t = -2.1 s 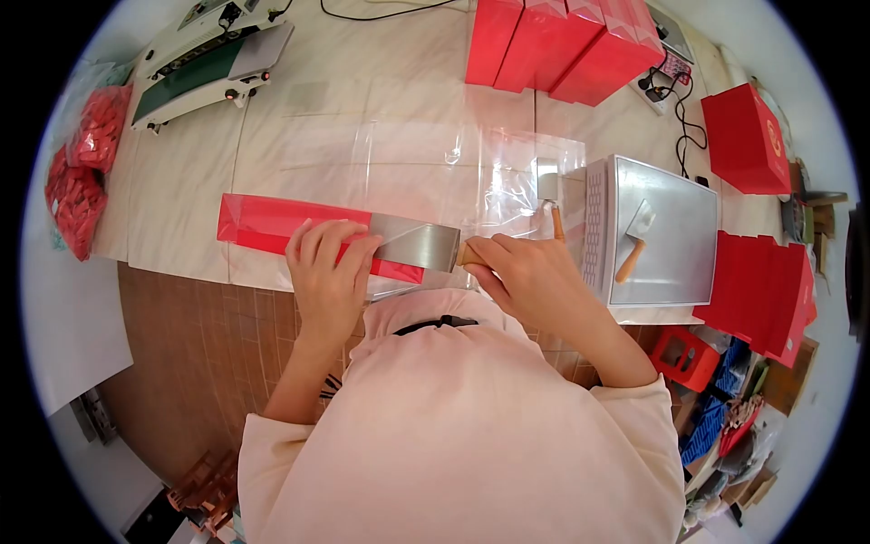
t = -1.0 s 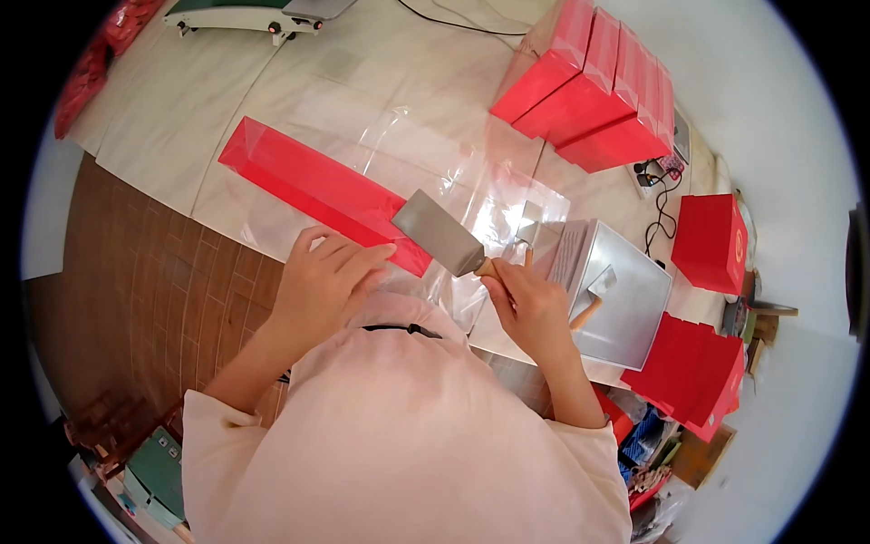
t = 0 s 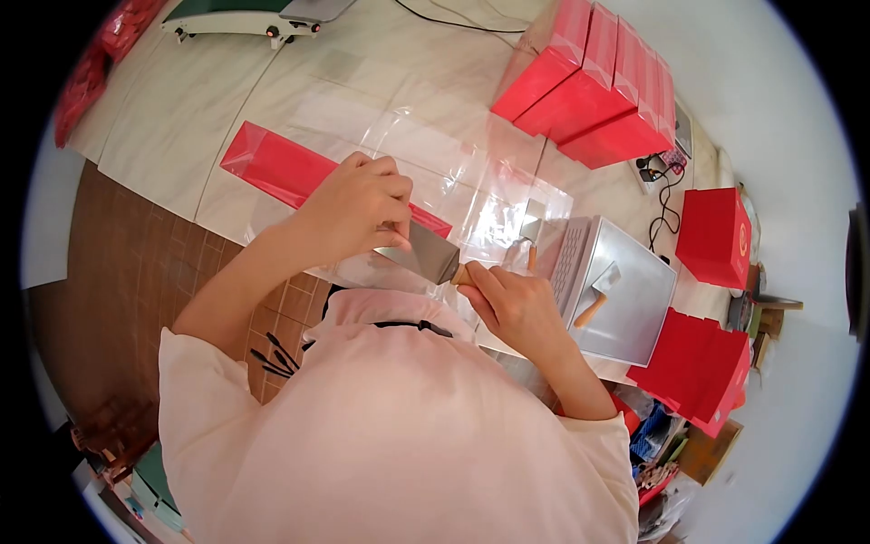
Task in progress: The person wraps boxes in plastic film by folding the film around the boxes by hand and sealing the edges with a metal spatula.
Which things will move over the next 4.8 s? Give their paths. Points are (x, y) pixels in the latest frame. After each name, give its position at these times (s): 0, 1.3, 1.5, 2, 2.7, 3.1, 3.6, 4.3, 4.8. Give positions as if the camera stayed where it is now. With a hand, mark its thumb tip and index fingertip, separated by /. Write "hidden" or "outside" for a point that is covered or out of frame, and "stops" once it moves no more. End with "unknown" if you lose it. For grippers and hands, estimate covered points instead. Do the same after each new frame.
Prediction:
red gift box wrapped in clear film: (319, 181) (344, 200) (329, 194) (313, 172) (323, 187) (325, 166) (330, 199) (335, 173) (351, 197)
wide metal spatula with wooden handle: (435, 258) (459, 271) (473, 280) (356, 208) (469, 238) (322, 201) (226, 129) (288, 173) (280, 156)
left hand: (397, 250)/(390, 239) (275, 119)/(279, 119) (199, 128)/(211, 121) (215, 150)/(259, 136) (212, 144)/(263, 124) (220, 143)/(270, 128) (230, 145)/(269, 137) (230, 145)/(271, 133) (239, 147)/(261, 139)
right hand: (466, 290)/(473, 273) (489, 307)/(498, 298) (499, 314)/(509, 307) (384, 232)/(395, 223) (486, 278)/(496, 282) (341, 234)/(349, 218) (240, 139)/(258, 131) (299, 197)/(312, 188) (277, 187)/(299, 196)

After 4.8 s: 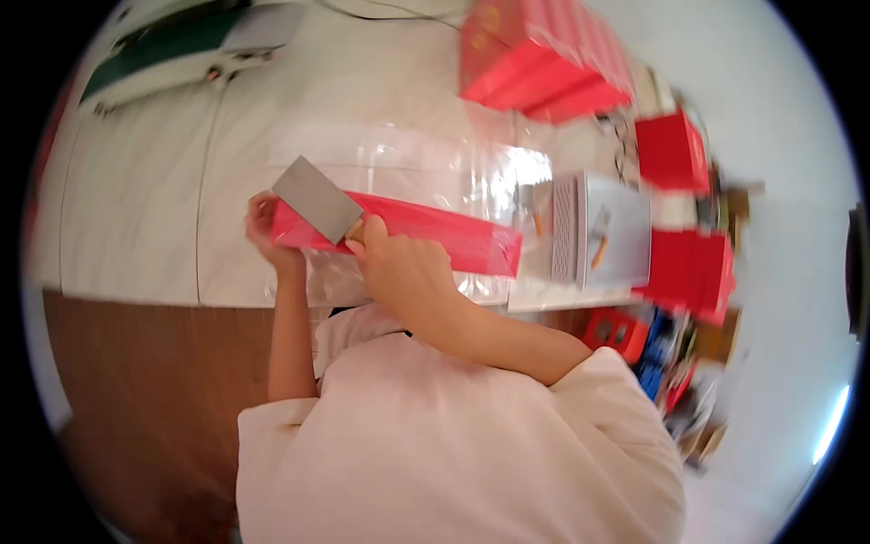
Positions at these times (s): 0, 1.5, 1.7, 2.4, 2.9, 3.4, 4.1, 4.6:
red gift box wrapped in clear film: (401, 227) (397, 240) (395, 243) (380, 229) (431, 86) (487, 33) (485, 34) (482, 26)
wide metal spatula with wooden handle: (333, 212) (620, 259) stops
left hand: (251, 212)/(272, 195) (498, 279)/(511, 243) (490, 281)/(499, 253) (302, 282)/(287, 266) (304, 205)/(293, 180) (306, 205)/(301, 181) stops
right hand: (352, 248)/(380, 249) (623, 266)/(617, 277) (614, 263)/(611, 272) (404, 263)/(376, 197) (450, 38)/outside outside outside outside

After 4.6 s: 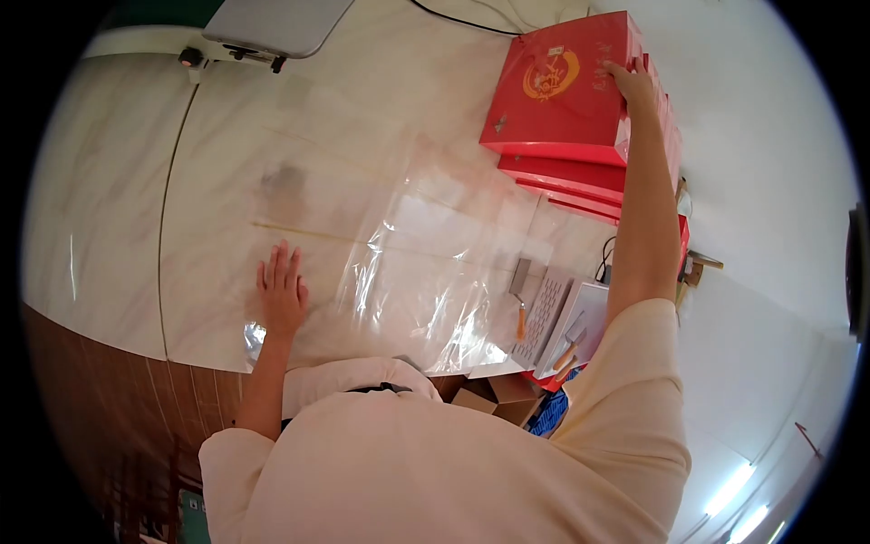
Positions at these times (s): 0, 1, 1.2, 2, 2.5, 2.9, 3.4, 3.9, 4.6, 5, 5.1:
red gift box wrapped in clear film: (557, 88) (560, 130) stops
narrow metal spatula with wooden handle: (519, 292) (519, 292) (519, 292) (512, 346) (516, 356) stops
red gift box with gold emblem and labels: (653, 369) (653, 369) (653, 369) (653, 369) (653, 369) (653, 369) (649, 367) (636, 395) (551, 485) (488, 491) (471, 476)
left hand: (297, 280)/(295, 249) (292, 326)/(290, 298) (280, 332)/(272, 304) (461, 333)/(475, 311) (480, 356)/(493, 334) (570, 352)/(577, 334) (650, 379)/(645, 363) (639, 391)/(631, 380) (507, 491)/(509, 462) outside/(425, 519) outside/(430, 518)
right hand: (605, 62)/(635, 58) (437, 349)/(457, 334) (437, 361)/(453, 345) (496, 364)/(502, 363) (527, 394)/(527, 396) (609, 411)/(604, 410) (644, 395)/(641, 392) (626, 424)/(625, 414) (578, 487)/(607, 468) (558, 456)/(542, 432) (538, 420)/(508, 404)

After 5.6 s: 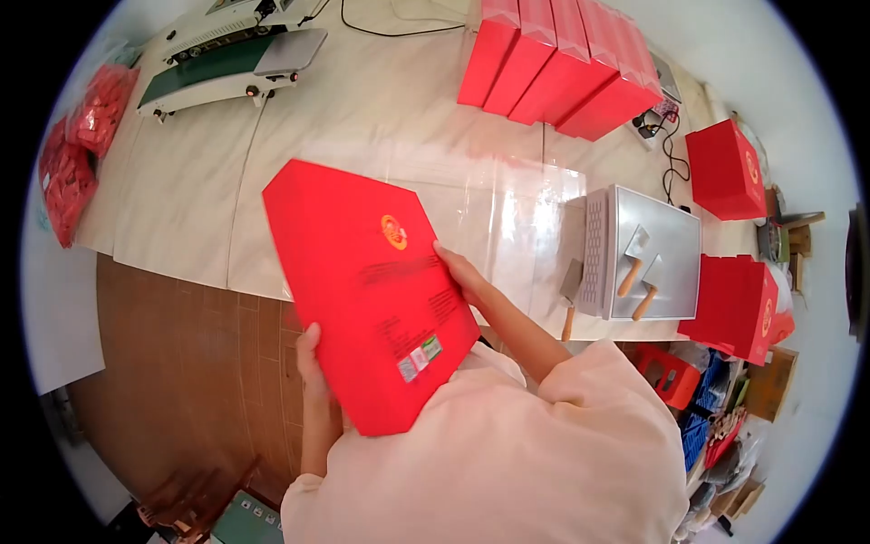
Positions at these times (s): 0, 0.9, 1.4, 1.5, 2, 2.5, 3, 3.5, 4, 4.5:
red gift box with gold emblem and labels: (374, 292) (426, 175) (429, 179) (426, 178) (435, 186) (448, 192) stops
clear plastic film sheet: (469, 224) (469, 224) (469, 224) (469, 224) (376, 224) (366, 219) (360, 211) (356, 216) (353, 212) (349, 213)
left hand: (305, 328)/(333, 303) (405, 202)/(394, 168) (322, 226)/(304, 199) (313, 228)/(291, 205) (308, 239)/(290, 216) (302, 236)/(300, 230) (295, 217)/(288, 204) (289, 229)/(291, 230) (296, 211)/(288, 223) (292, 153)/(300, 166)
right hand: (435, 242)/(421, 254) (447, 178)/(488, 148) (425, 177)/(472, 131) (419, 171)/(465, 124) (414, 170)/(446, 122) (311, 260)/(314, 228) (296, 250)/(307, 213) (294, 246)/(302, 221) (284, 246)/(306, 213) (317, 227)/(322, 225)

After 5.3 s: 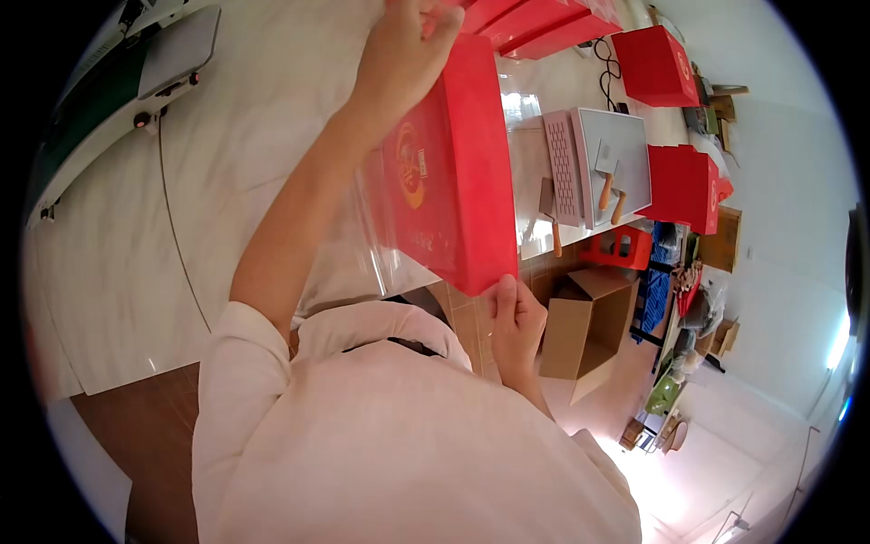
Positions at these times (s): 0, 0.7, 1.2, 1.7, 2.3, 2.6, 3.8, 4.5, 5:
red gift box with gold emblem and labels: (449, 163) (445, 167) (456, 161) (397, 175) (366, 337) (406, 307) (406, 310) (406, 305) (436, 273)
clear plastic film sheet: (408, 177) (396, 168) (419, 174) (368, 184) (300, 269) (267, 327) (297, 271) (307, 273) (374, 208)
left hand: (462, 13)/outside (478, 109)/(405, 62) (349, 158)/(348, 161) (336, 177)/(375, 180) (230, 171)/(289, 161) (212, 244)/(248, 233) (275, 185)/(275, 155) (284, 160)/(283, 153) (354, 36)/(339, 32)
right hand: (500, 277)/(488, 294) (466, 201)/(524, 147) (474, 170)/(519, 108) (441, 273)/(524, 141) (440, 419)/(357, 452) (446, 367)/(385, 351) (449, 350)/(405, 328) (457, 351)/(412, 330) (517, 331)/(501, 298)

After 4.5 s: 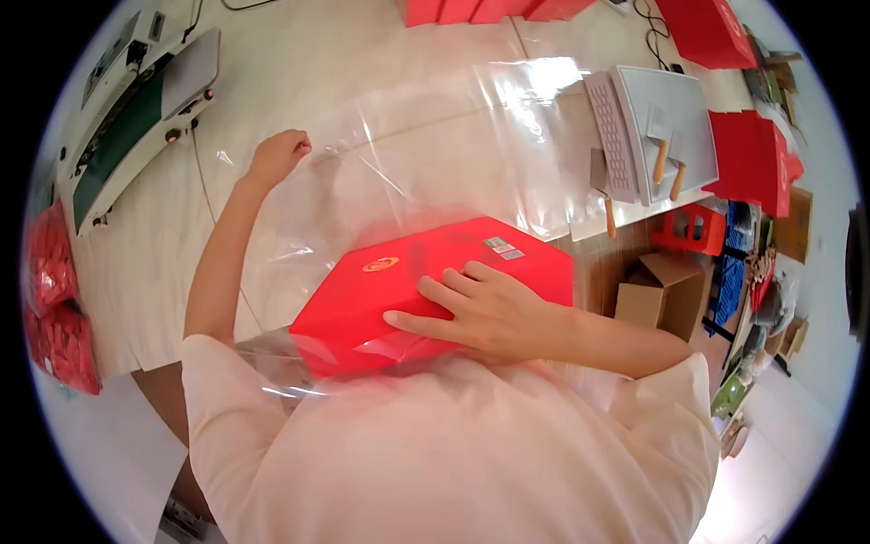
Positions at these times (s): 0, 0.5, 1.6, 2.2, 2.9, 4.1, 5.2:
red gift box with gold emblem and labels: (428, 288) (475, 273) (476, 257) (453, 264) (465, 263) (450, 11) (433, 242)
clear plastic film sheet: (313, 258) (341, 196) (360, 225) (370, 264) (401, 283) (443, 99) (370, 239)
left hand: (308, 152)/(306, 146) (317, 32)/(305, 32) (361, 107)/(353, 109) (366, 174)/(362, 137) (461, 308)/(485, 230) (306, 166)/(326, 161) (297, 156)/(298, 174)
right hand: (456, 341)/(393, 317) (502, 326)/(449, 288) (508, 312)/(455, 306) (544, 289)/(492, 233) (508, 289)/(492, 234) (670, 246)/outside (489, 265)/(457, 241)

